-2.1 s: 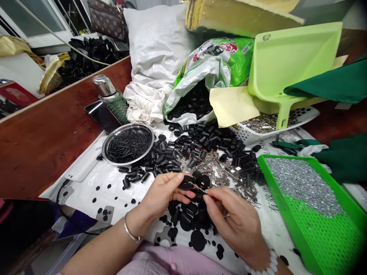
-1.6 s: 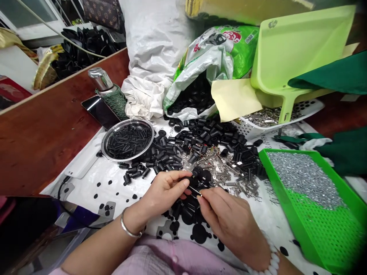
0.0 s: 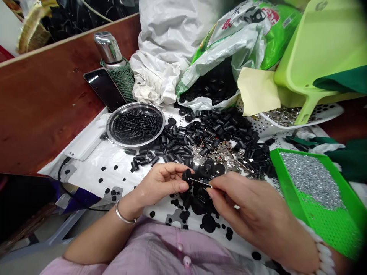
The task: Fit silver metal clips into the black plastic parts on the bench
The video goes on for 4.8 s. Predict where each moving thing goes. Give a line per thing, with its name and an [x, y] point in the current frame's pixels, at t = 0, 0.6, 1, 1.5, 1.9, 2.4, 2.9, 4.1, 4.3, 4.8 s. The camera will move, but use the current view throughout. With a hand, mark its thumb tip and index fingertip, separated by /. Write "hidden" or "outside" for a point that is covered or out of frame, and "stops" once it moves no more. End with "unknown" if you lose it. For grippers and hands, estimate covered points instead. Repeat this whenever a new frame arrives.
black round plastic cap: [186, 176] [186, 178] [188, 180] [188, 181] [185, 186] [188, 189] [188, 193] [207, 180] [207, 180] [191, 176]
silver metal clip: [200, 182] [192, 181] [192, 183] [191, 184] [189, 185] hidden hidden [201, 179] [201, 178] [197, 177]
black plastic sleeve: hidden hidden hidden hidden hidden hidden hidden [147, 155] [148, 156] [177, 175]
left hand: [191, 186]/[193, 174] [190, 189]/[191, 174] [191, 187]/[194, 181] [191, 186]/[193, 187] [183, 190]/[186, 197] [185, 189]/[185, 199] [183, 190]/[179, 202] [148, 157]/[148, 149] [150, 156]/[150, 150] [176, 180]/[182, 169]
right hand: [213, 192]/[212, 196] [201, 185]/[200, 190] [199, 186]/[198, 190] [197, 184]/[193, 187] [194, 184]/[192, 188] [191, 199]/[182, 181] [188, 201]/[184, 182] [214, 181]/[211, 178] [215, 181]/[211, 179] [201, 182]/[196, 177]

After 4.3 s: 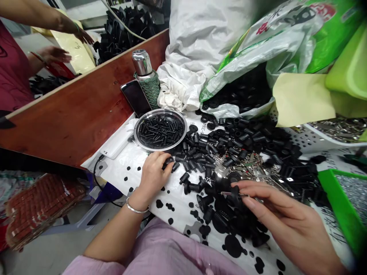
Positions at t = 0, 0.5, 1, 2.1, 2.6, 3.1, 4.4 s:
black round plastic cap: [236, 196] [218, 190] [215, 196] [214, 199] [216, 205] [215, 192] hidden
silver metal clip: [228, 193] [225, 191] [221, 199] hidden [223, 207] hidden hidden
black plastic sleeve: [169, 161] [200, 186] [204, 193] [206, 199] [207, 204] [208, 194] hidden
left hand: [171, 162]/[171, 155] [199, 190]/[205, 180] [204, 197]/[213, 188] [209, 203]/[214, 193] [209, 211]/[217, 204] [207, 197]/[213, 186] [217, 164]/[218, 156]
right hand: [246, 199]/[241, 196] [230, 198]/[224, 192] [225, 203]/[218, 198] [216, 209]/[215, 189] [222, 220]/[213, 188] [214, 201]/[213, 193] [293, 177]/[287, 175]

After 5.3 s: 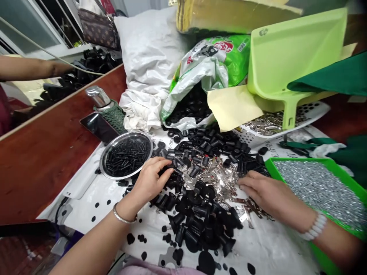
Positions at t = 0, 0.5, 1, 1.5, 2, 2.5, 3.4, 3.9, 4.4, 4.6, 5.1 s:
black round plastic cap: hidden hidden [190, 174] [180, 193] [174, 194] [170, 206] [167, 218] [178, 209] [180, 209] [178, 210] [172, 217]
silver metal clip: hidden hidden [211, 180] [184, 196] [178, 197] [174, 205] [171, 209] [169, 212] [171, 212] [170, 212] [173, 224]
black plastic sleeve: hidden hidden hidden hidden hidden hidden hidden hidden [150, 192] [163, 206] [167, 212]
left hand: [172, 168]/[173, 163] [192, 145]/[191, 141] [186, 163]/[197, 167] [178, 195]/[182, 182] [174, 197]/[176, 185] [173, 220]/[169, 200] [170, 235]/[166, 208] [147, 190]/[145, 185] [153, 196]/[154, 187] [165, 209]/[168, 201] [161, 217]/[169, 210]
right hand: [243, 183]/[240, 188] [245, 178]/[237, 177] [227, 182]/[219, 183] [193, 205]/[188, 205] [182, 200]/[176, 200] [174, 205]/[176, 208] [174, 218]/[174, 221] [183, 210]/[184, 214] [186, 209]/[186, 214] [186, 210]/[184, 213] [179, 232]/[172, 228]

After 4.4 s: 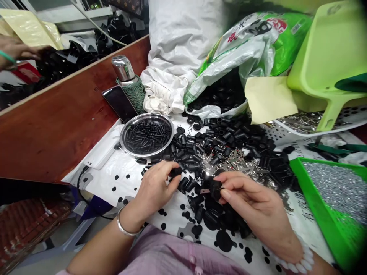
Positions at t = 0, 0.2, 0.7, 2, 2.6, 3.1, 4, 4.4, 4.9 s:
black round plastic cap: [216, 189] [216, 190] [202, 196] [203, 203] [199, 211] [200, 205] [207, 207] [208, 207] [204, 204]
silver metal clip: [206, 191] [206, 191] [206, 202] hidden hidden [207, 204] [213, 205] [213, 205] hidden
black plastic sleeve: [175, 172] [190, 186] [193, 192] [196, 201] [194, 211] [191, 206] [198, 207] [198, 207] [195, 206]
left hand: [178, 176]/[179, 168] [192, 189]/[195, 182] [186, 196]/[196, 190] [204, 209]/[200, 209] [201, 221]/[203, 222] [200, 221]/[198, 221] [197, 213]/[203, 214] [199, 212]/[207, 208] [197, 208]/[204, 212]
right hand: [222, 191]/[224, 195] [223, 191]/[224, 194] [212, 210]/[206, 205] [212, 215]/[193, 194] [213, 220]/[190, 204] [205, 218]/[197, 201] [216, 209]/[207, 204] [221, 211]/[210, 206] [224, 210]/[209, 187]

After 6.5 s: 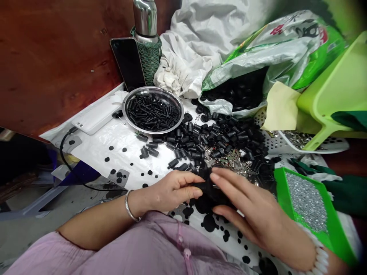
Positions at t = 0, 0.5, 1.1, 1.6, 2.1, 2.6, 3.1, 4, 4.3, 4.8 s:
black round plastic cap: [210, 189] [211, 196] [208, 194] [206, 188] [210, 182] [206, 197] [205, 197] [207, 190] [204, 196] [210, 188]
black plastic sleeve: [200, 187] [201, 194] [199, 193] [199, 189] [199, 182] [197, 196] [196, 195] [198, 190] [196, 195] hidden
left hand: [203, 192]/[209, 191] [203, 200]/[208, 203] [203, 198]/[202, 206] [198, 192]/[202, 185] [202, 185]/[207, 184] [202, 198]/[200, 205] [198, 201]/[204, 194] [200, 195]/[204, 192] [198, 196]/[197, 205] [204, 194]/[205, 202]
right hand: [218, 203]/[212, 172] [214, 212]/[208, 181] [210, 207]/[201, 183] [203, 188]/[201, 189] [224, 191]/[218, 170] [217, 201]/[209, 191] [214, 201]/[208, 201] [213, 200]/[202, 178] [211, 206]/[193, 185] [208, 200]/[200, 189]

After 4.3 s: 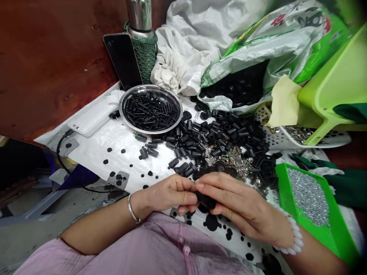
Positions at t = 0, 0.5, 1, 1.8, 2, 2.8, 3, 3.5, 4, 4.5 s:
black round plastic cap: [206, 198] [212, 189] [217, 200] [215, 197] [214, 197] [215, 196] [211, 192] [214, 195] [212, 195] [212, 209]
silver metal clip: hidden [217, 187] [219, 197] [216, 193] [215, 192] [209, 190] [208, 189] [209, 189] [211, 190] [214, 208]
black plastic sleeve: [198, 196] hidden hidden hidden hidden hidden [217, 201] hidden hidden hidden
left hand: [201, 199]/[199, 206] [207, 197]/[208, 203] [218, 231]/[225, 174] [230, 221]/[237, 186] [226, 215]/[235, 187] [209, 203]/[232, 186] [211, 210]/[222, 174] [215, 205]/[229, 185] [210, 207]/[229, 181] [213, 228]/[236, 192]
right hand: [213, 208]/[195, 188] [211, 202]/[202, 191] [211, 207]/[205, 200] [208, 202]/[213, 196] [209, 202]/[217, 200] [213, 204]/[209, 195] [212, 205]/[213, 195] [210, 200]/[216, 192] [212, 205]/[204, 200] [204, 220]/[203, 197]

